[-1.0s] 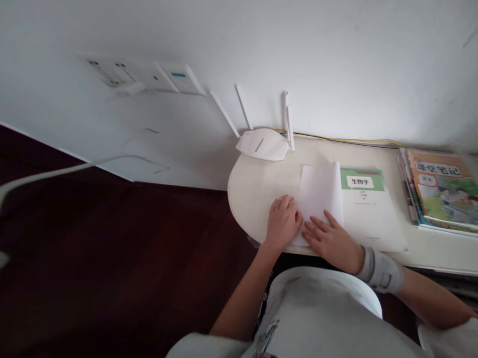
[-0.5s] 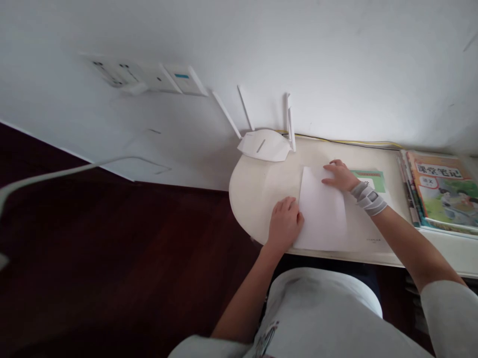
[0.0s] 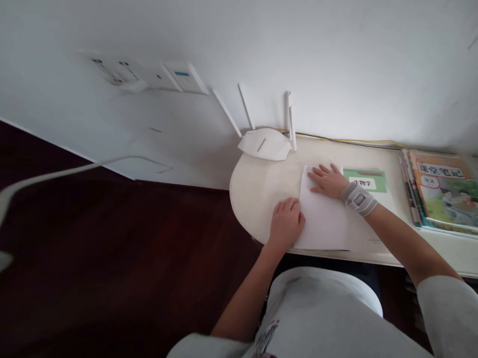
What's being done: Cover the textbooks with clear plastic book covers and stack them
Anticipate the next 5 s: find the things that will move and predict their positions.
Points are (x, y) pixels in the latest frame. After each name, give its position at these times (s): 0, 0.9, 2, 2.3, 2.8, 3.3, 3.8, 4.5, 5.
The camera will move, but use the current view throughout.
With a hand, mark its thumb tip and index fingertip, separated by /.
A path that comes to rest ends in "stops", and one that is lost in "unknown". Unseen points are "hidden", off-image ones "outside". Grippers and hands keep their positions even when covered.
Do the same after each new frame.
clear plastic book cover: (299, 204) (297, 208) (286, 206) (287, 207) (287, 207) (285, 206) (285, 207) (289, 205) (305, 203)
left hand: (299, 213)/(302, 212) (301, 173)/(301, 172) (274, 205)/(270, 193) (275, 205)/(270, 193) (276, 206)/(277, 195) (273, 201)/(270, 193) (283, 206)/(279, 190) (242, 187)/(263, 188) (306, 202)/(307, 191)
right hand: (311, 189)/(308, 175) (306, 197)/(303, 177) (320, 210)/(323, 187) (319, 215)/(320, 193) (317, 205)/(320, 184) (330, 220)/(338, 187) (316, 222)/(325, 191) (332, 207)/(338, 185) (321, 235)/(329, 197)

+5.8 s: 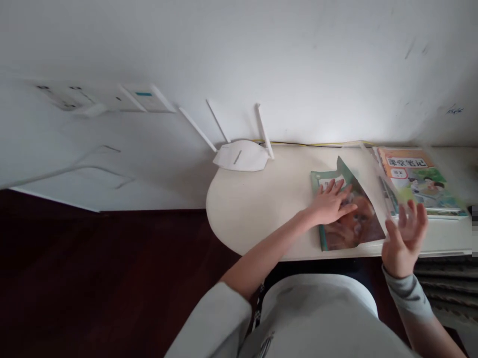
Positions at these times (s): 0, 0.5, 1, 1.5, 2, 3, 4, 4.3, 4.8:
green biology textbook with monkeys: (347, 208) (346, 205) (348, 204) (342, 208) (324, 205) stops
clear plastic book cover: (368, 184) (375, 182) (353, 191) (345, 199) (324, 198) stops
left hand: (354, 205)/(349, 183) (345, 163)/(339, 164) (317, 175)/(316, 175) (307, 186)/(304, 186) (285, 200)/(274, 184) (345, 236)/(351, 208) (315, 214)/(309, 196) (280, 178)/(274, 184) (282, 178)/(283, 180)

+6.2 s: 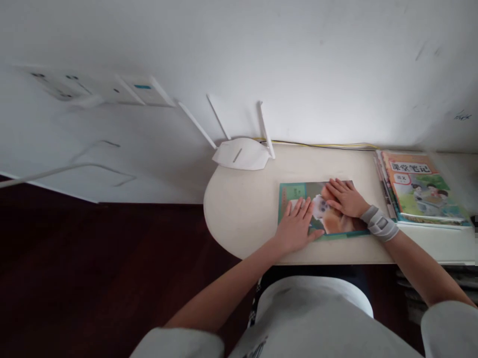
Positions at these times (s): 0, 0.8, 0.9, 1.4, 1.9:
left hand: (322, 229)/(313, 203) (282, 179)/(275, 169) (283, 177)/(274, 163) (287, 180)/(286, 182) (289, 182)/(285, 184)
right hand: (327, 202)/(325, 186) (351, 178)/(352, 169) (352, 175)/(350, 168) (355, 177)/(354, 178) (345, 178)/(346, 175)

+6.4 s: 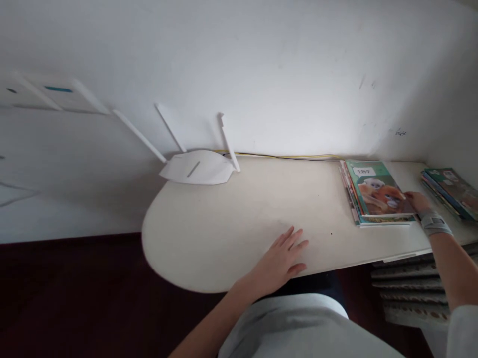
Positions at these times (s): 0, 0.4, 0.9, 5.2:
clear plastic book cover: (418, 185) (397, 171) (302, 211) (309, 210)
green textbook with barcode on back: (453, 189) (453, 189) (453, 189) (233, 224)
left hand: (304, 266)/(310, 245) (295, 253)/(301, 234) (290, 248)/(289, 230) (208, 233)/(206, 212)
right hand: (403, 193)/(402, 198) (388, 183)/(388, 181) (297, 242)/(292, 233) (276, 259)/(274, 240)

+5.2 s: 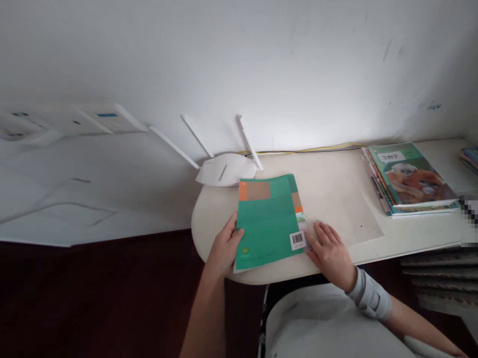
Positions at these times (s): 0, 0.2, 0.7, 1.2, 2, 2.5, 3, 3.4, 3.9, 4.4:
clear plastic book cover: (338, 202) (337, 202) (338, 203) (339, 200) (345, 202) (346, 202) (348, 201) (353, 203) stops
green textbook with barcode on back: (269, 221) (270, 220) (272, 216) (294, 216) (295, 216) (298, 220) (302, 218) (300, 216) (303, 217) (304, 217)
left hand: (245, 228)/(241, 209) (243, 227)/(240, 208) (252, 243)/(246, 215) (326, 238)/(336, 226) (338, 233)/(343, 223) (343, 239)/(350, 230) (353, 245)/(355, 229) (250, 225)/(245, 212) (244, 233)/(235, 211) (245, 230)/(242, 215)
right hand: (309, 250)/(305, 232) (308, 254)/(304, 236) (306, 273)/(298, 245) (350, 225)/(352, 209) (358, 219)/(350, 210) (358, 218)/(352, 208) (354, 224)/(350, 214) (314, 232)/(308, 216) (306, 234)/(303, 216) (307, 230)/(306, 214)

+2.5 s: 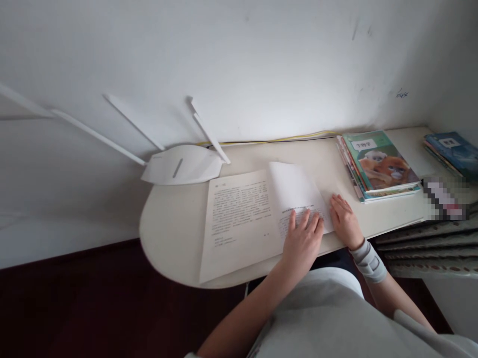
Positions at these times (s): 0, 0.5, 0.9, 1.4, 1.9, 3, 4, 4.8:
clear plastic book cover: (319, 194) (321, 192) (324, 195) (324, 195) (324, 195) (324, 195) (326, 189) (328, 186)
green textbook with barcode on back: (270, 216) (275, 213) (272, 212) (277, 213) (278, 212) (281, 209) (288, 207) (288, 205)
left hand: (318, 231)/(325, 221) (328, 235)/(330, 220) (213, 228)/(208, 213) (208, 237)/(195, 213) (210, 233)/(205, 216) (216, 233)/(221, 224) (298, 241)/(289, 213) (310, 231)/(318, 209)
right hand: (333, 209)/(327, 199) (329, 214)/(325, 205) (288, 226)/(281, 211) (280, 230)/(277, 211) (282, 226)/(280, 209) (289, 209)/(283, 198) (339, 191)/(340, 182) (342, 192)/(340, 181)

